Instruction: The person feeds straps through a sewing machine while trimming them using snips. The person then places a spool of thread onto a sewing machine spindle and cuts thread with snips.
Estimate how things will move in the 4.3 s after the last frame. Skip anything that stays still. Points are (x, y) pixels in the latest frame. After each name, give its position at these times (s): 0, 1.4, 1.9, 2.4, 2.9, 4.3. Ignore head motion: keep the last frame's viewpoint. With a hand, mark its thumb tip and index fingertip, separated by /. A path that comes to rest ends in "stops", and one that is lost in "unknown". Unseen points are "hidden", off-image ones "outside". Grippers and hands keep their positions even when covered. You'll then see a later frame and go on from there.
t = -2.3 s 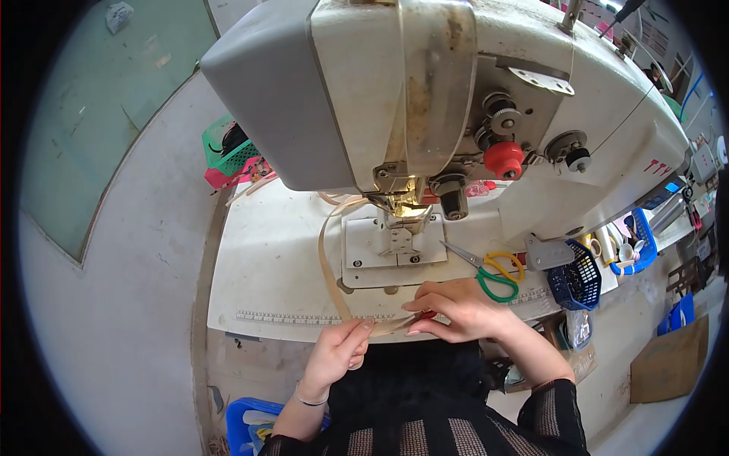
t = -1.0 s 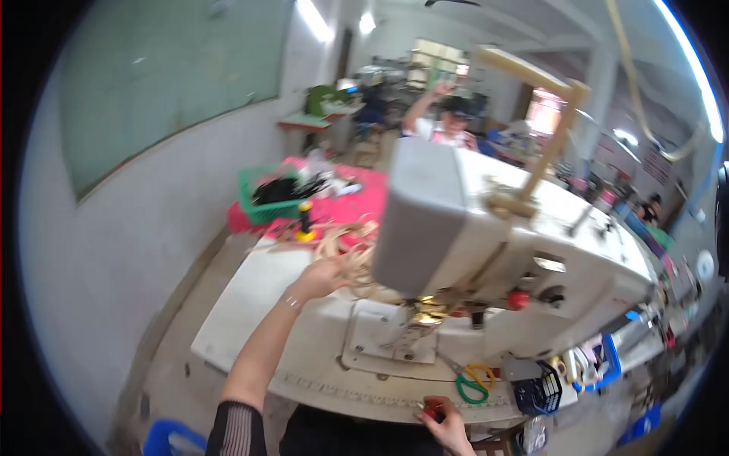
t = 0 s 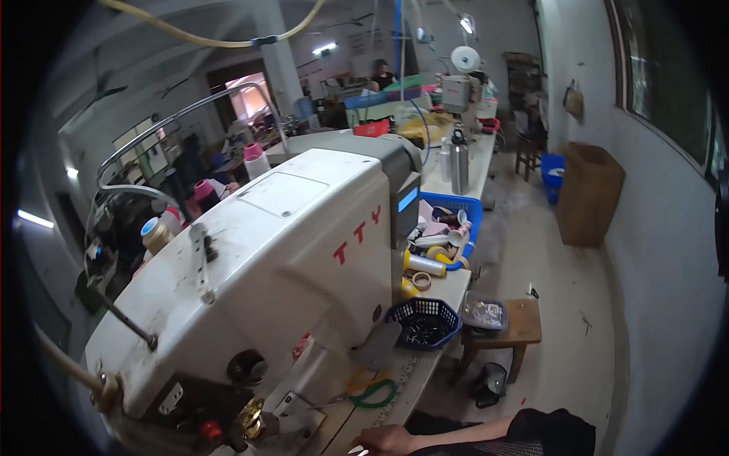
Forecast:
red thread snips: (362, 450) (366, 439) outside outside outside outside
gold thread spool with white base: (157, 238) hidden hidden outside outside outside
right hand: (366, 450)/(355, 441) (365, 441)/(361, 437) outside unknown

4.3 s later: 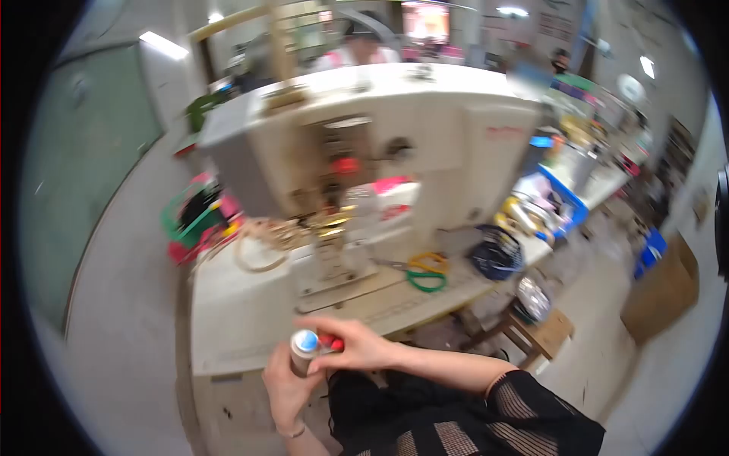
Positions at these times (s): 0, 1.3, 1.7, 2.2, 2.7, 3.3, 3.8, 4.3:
red thread snips: (329, 342) outside (599, 449) (655, 382) (679, 337) (663, 242) (633, 186) (621, 174)
gold thread spool with white base: (303, 352) (534, 195) stops
left hand: (321, 365)/(299, 347) (386, 389)/(380, 389) (520, 367)/(511, 363) (575, 340)/(567, 339) (624, 286)/(617, 291) (615, 264)/(612, 270) (600, 234)/(601, 242) (614, 233)/(614, 240)
right hand: (314, 368)/(302, 322) outside (606, 438)/(592, 446) (602, 449)/(595, 455) (680, 330)/(675, 334) (661, 238)/(660, 243) (632, 183)/(629, 184) (620, 175)/(617, 167)

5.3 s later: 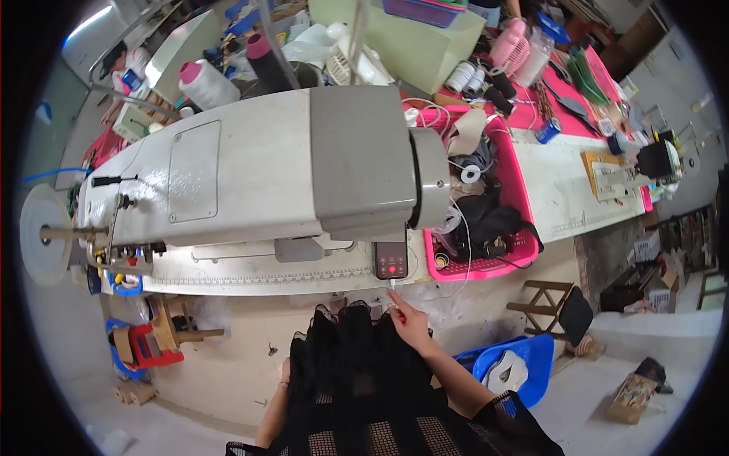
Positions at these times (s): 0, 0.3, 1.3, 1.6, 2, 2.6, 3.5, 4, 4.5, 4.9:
red thread snips: (399, 315) (389, 285) (270, 349) (192, 359) (141, 360) (168, 361) hidden hidden hidden hidden
black thread spool with yellow base: hidden hidden hidden hidden hidden hidden hidden (67, 220) (63, 209) (31, 224)
left hand: (301, 358)/(297, 360) (311, 396)/(308, 396) (295, 428)/(301, 424) (250, 438)/(257, 439) (206, 439)/(207, 446) (128, 383)/(131, 383) (123, 337)/(125, 336) (69, 237)/(69, 233) (65, 208)/(67, 206) (32, 229)/(33, 220)
right hand: (392, 308)/(391, 291) (388, 283)/(385, 258) (263, 354)/(272, 348) (205, 348)/(214, 344) (140, 364)/(144, 361) (163, 358)/(170, 362) (171, 322)/(174, 320) (123, 325)/(130, 327) unknown

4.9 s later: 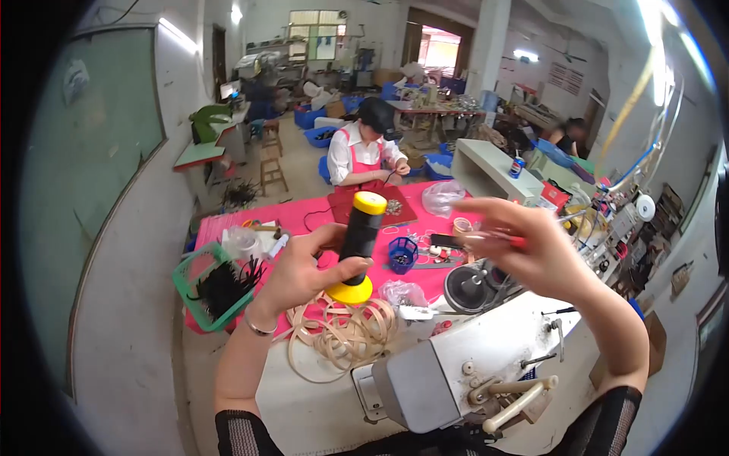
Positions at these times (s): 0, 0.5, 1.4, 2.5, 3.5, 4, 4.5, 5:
red thread snips: (501, 239) (526, 271) (561, 194) (569, 168) (512, 183) (534, 202) (546, 206) (555, 227)
black thread spool with yellow base: (359, 245) (441, 264) (511, 196) (537, 181) (509, 277) stops
left hand: (363, 269)/(354, 240) (407, 314)/(378, 210) (440, 265)/(438, 273) (487, 257)/(495, 274) (476, 175)/(479, 201) (293, 153)/(292, 153) (487, 241)/(488, 239) (510, 221)/(508, 224)
right hand: (483, 244)/(467, 209) (491, 281)/(480, 239) (540, 197)/(543, 174) (554, 171)/(567, 164) (501, 178)/(482, 213) (513, 216)/(506, 234) (522, 216)/(514, 237) (533, 237)/(518, 249)

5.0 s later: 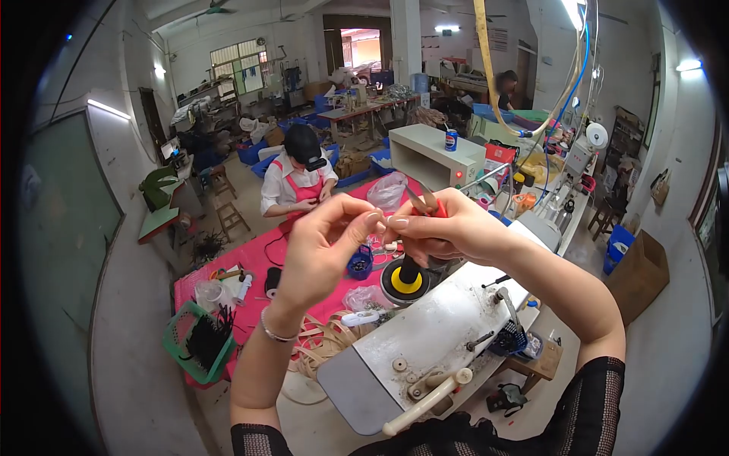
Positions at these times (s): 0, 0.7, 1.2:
red thread snips: (429, 205) (409, 232) (421, 213)
left hand: (369, 218)/(375, 219) (376, 218)/(375, 224) (393, 256)/(376, 223)
right hand: (399, 227)/(393, 242) (403, 238)/(395, 212) (402, 243)/(398, 237)

